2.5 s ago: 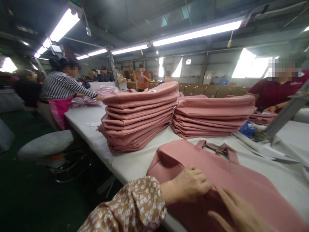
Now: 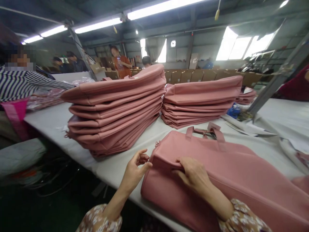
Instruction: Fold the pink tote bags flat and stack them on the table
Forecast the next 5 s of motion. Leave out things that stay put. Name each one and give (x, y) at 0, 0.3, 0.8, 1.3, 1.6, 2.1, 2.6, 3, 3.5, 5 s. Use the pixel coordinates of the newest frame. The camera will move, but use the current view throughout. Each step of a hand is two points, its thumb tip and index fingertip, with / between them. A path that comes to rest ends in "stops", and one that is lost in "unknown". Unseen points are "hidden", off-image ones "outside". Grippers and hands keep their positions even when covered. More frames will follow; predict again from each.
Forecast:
pink tote bag: (222, 180) (222, 186) (223, 184) (233, 190) (233, 192) (245, 193) (231, 190) (222, 186) (201, 170) (210, 180)
left hand: (153, 160)/(148, 150) (158, 161)/(159, 162) (154, 151)/(168, 154) (156, 167)/(144, 152) (166, 163)/(154, 150) (157, 146)/(155, 138) (174, 161)/(164, 142) (204, 204)/(216, 174) (221, 197)/(227, 204) (214, 189)/(220, 163)
right hand: (175, 169)/(177, 163) (177, 165)/(173, 163) (174, 164)/(171, 165) (186, 195)/(192, 165) (184, 192)/(187, 164) (204, 166)/(200, 171) (184, 170)/(190, 172) outside/(220, 224) (224, 221)/(215, 203) outside

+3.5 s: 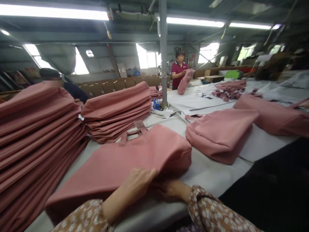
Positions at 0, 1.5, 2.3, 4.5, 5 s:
pink tote bag: (130, 168) (139, 170) (140, 168) (150, 183) (148, 176)
left hand: (147, 176)/(152, 177) (140, 175)/(140, 151) (87, 189)/(94, 187) outside outside
right hand: (156, 190)/(146, 184) (185, 165)/(190, 153) unknown

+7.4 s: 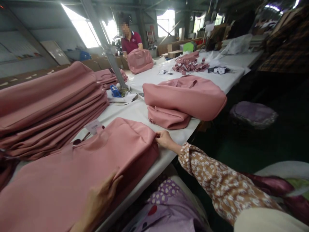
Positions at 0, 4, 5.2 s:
pink tote bag: (82, 180) (39, 201) (31, 200)
left hand: (118, 179)/(119, 170) outside outside

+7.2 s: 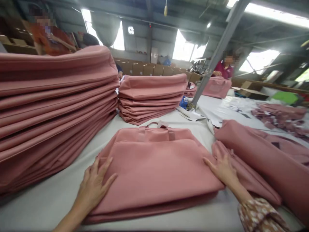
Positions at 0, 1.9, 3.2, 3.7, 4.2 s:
pink tote bag: (157, 171) (156, 142) (159, 146) (162, 144) (160, 150)
left hand: (114, 173)/(111, 159) (132, 127)/(135, 129) (142, 136)/(146, 133) (146, 135)/(155, 133) (138, 140)/(140, 145)
right hand: (204, 158)/(213, 151) (162, 120)/(164, 121) (184, 141)/(179, 140) (185, 139)/(185, 145) (184, 141)/(188, 148)

